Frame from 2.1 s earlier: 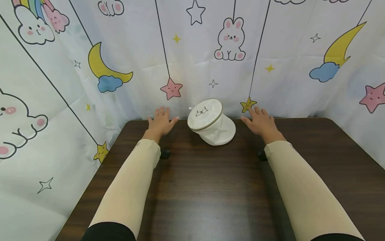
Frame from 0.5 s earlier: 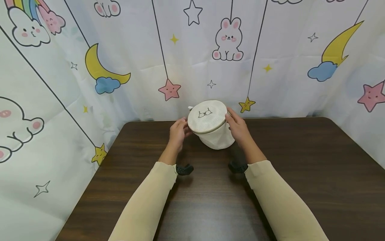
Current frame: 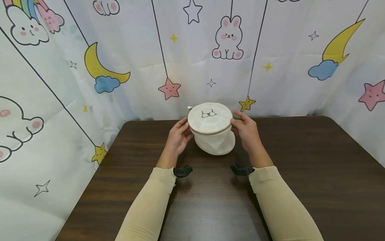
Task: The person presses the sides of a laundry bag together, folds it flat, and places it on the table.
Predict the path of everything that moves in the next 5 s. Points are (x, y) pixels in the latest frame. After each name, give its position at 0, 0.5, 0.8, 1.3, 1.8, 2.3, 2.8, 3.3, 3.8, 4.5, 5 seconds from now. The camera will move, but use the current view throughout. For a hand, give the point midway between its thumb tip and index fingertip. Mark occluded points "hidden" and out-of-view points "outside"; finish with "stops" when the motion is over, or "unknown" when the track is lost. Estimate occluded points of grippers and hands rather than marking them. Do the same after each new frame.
white round mesh laundry bag: (212, 128) (210, 129) (211, 130) (211, 131) (212, 133) (211, 135) (210, 134) (209, 133) (211, 134) (212, 137) (214, 138)
left hand: (189, 120) (190, 121) (191, 121) (196, 124) (196, 122) (197, 124) (198, 123) (195, 123) (192, 122) (192, 122) (199, 128)
right hand: (233, 114) (233, 116) (232, 119) (230, 121) (228, 122) (228, 123) (230, 125) (230, 122) (231, 125) (230, 127) (230, 128)

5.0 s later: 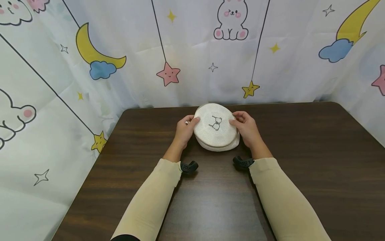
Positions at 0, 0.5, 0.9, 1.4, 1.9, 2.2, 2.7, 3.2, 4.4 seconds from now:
left hand: (200, 117) (201, 115) (200, 117) (196, 117) (200, 119) (205, 121) (206, 124) (205, 122) (207, 121)

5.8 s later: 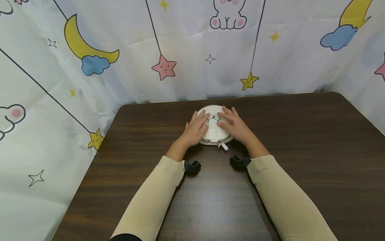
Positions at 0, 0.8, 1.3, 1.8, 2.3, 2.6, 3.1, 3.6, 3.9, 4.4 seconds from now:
left hand: (210, 118) (213, 126) (215, 125) (216, 122) (216, 122) (216, 121) (210, 120) (207, 128) stops
right hand: (219, 118) (216, 125) (216, 125) (224, 122) (224, 122) (226, 122) (221, 119) (214, 127) stops

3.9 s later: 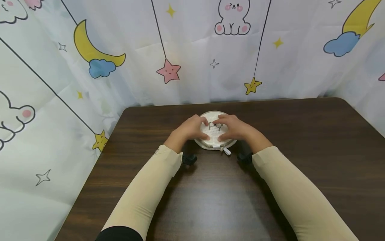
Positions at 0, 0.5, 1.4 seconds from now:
right hand: (217, 131) (217, 131) (212, 124)

